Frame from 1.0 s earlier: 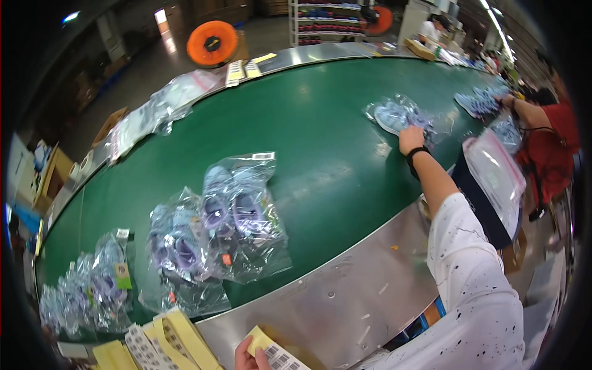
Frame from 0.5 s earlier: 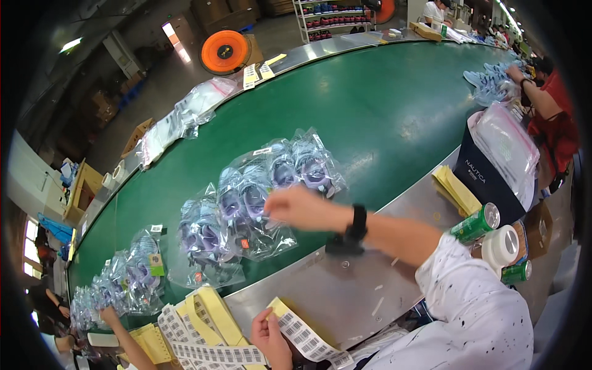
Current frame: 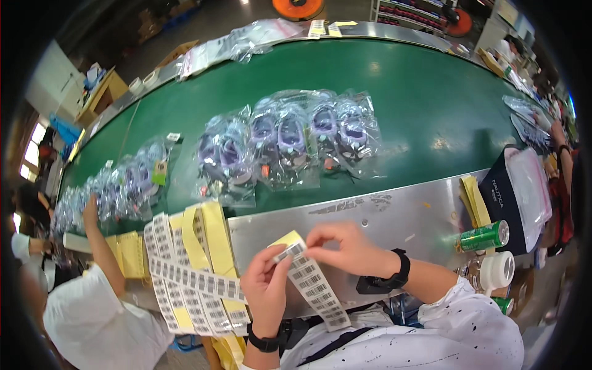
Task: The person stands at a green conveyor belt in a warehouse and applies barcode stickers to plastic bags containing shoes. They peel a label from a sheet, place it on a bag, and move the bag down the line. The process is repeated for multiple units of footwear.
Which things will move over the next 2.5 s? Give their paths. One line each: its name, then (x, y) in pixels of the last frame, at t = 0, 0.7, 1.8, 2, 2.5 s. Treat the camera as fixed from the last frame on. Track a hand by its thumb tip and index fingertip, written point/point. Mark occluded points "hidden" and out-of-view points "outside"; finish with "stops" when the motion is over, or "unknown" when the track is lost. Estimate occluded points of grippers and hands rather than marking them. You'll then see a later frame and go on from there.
barcode label strip with yellow backing: (313, 282) (319, 283) (325, 270) stops
small white barcode sticker: (290, 252) (299, 250) (371, 94) (371, 95) (347, 101)
left hand: (289, 260)/(281, 245) (299, 261)/(292, 244) (287, 248)/(274, 232) stops
right hand: (309, 252)/(309, 247) (319, 246)/(321, 242) (357, 115)/(370, 103) (358, 118)/(371, 105) (353, 99)/(353, 102)

